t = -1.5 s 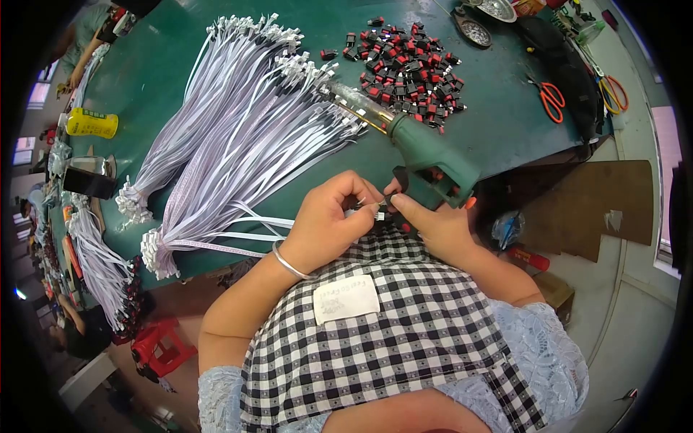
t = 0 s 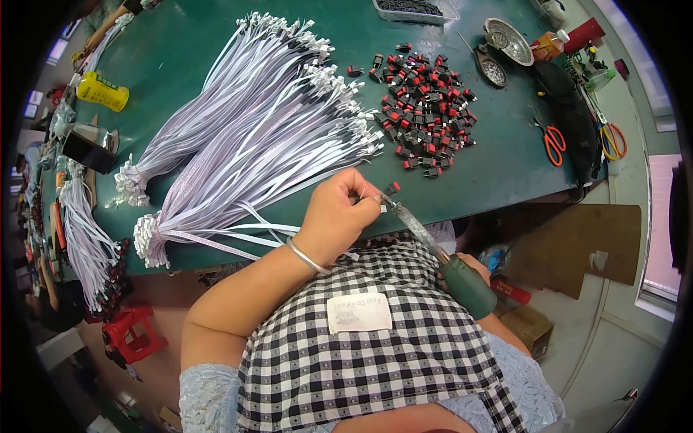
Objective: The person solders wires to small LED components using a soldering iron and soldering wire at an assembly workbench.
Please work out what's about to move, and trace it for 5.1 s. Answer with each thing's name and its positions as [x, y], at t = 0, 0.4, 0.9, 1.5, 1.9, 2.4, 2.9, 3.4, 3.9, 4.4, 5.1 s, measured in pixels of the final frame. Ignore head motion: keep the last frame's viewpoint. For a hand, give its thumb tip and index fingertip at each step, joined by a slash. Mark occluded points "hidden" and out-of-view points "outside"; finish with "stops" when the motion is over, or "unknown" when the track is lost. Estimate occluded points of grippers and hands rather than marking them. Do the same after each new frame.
green soldering gun: [455, 273] [473, 193] [443, 159] [436, 177] [439, 174] [441, 188] [437, 209] [473, 233] [463, 278] [466, 277] [454, 211]
small red and black component: [392, 188] [398, 200] [403, 209] [397, 219] [396, 222] [405, 218] [407, 224] [399, 203] [397, 195] [397, 197] [419, 233]
left hand: [377, 201]/[371, 200] [381, 213]/[375, 209] [378, 220]/[373, 203] [369, 230]/[369, 215] [372, 229]/[374, 216] [380, 231]/[376, 228] [389, 235]/[387, 231] [381, 218]/[378, 216] [380, 210]/[379, 210] [379, 214]/[378, 211] [384, 233]/[383, 226]
right hand: [439, 279]/[443, 266] [448, 226]/[449, 196] [403, 206]/[408, 200] [394, 224]/[403, 204] [408, 224]/[412, 208] [406, 230]/[410, 204] [409, 227]/[411, 207] [439, 243]/[445, 222] [445, 285]/[450, 276] [443, 283]/[446, 272] [415, 245]/[418, 224]

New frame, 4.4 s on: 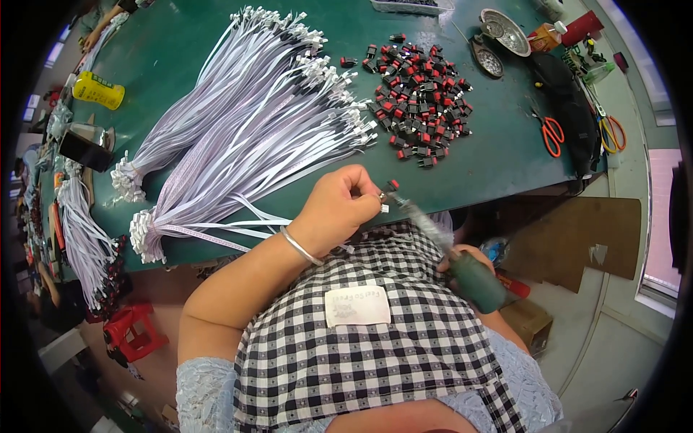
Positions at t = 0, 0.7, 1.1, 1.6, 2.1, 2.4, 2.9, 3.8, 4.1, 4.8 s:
green soldering gun: [463, 268] [450, 200] [449, 201] [457, 128] [467, 134] [471, 164] [480, 159] [417, 120] [421, 132] [414, 182]
small red and black component: [391, 186] [414, 223] [418, 222] [405, 246] hidden hidden hidden hidden hidden hidden
white ribbon cable with connector: [263, 223] [267, 220] [282, 222] [278, 226] [278, 234] [278, 234] [278, 234] hidden hidden hidden
small red and black component: hidden hidden hidden hidden hidden hidden hidden [373, 183] [375, 188] [379, 198]
left hand: [373, 204]/[371, 201] [378, 223]/[377, 216] [398, 225]/[398, 219] [388, 249]/[391, 238] [293, 133]/[288, 128] [302, 115]/[296, 111] [293, 112]/[293, 108] [337, 189]/[345, 182] [344, 199]/[346, 193] [346, 216]/[342, 207]
right hand: [440, 275]/[443, 264] [410, 235]/[413, 213] [410, 233]/[412, 213] [474, 142]/[479, 123] [485, 151]/[491, 134] [489, 175]/[499, 162] [497, 174]/[506, 159] [385, 183]/[391, 144] [375, 200]/[383, 170] [384, 204]/[385, 177]

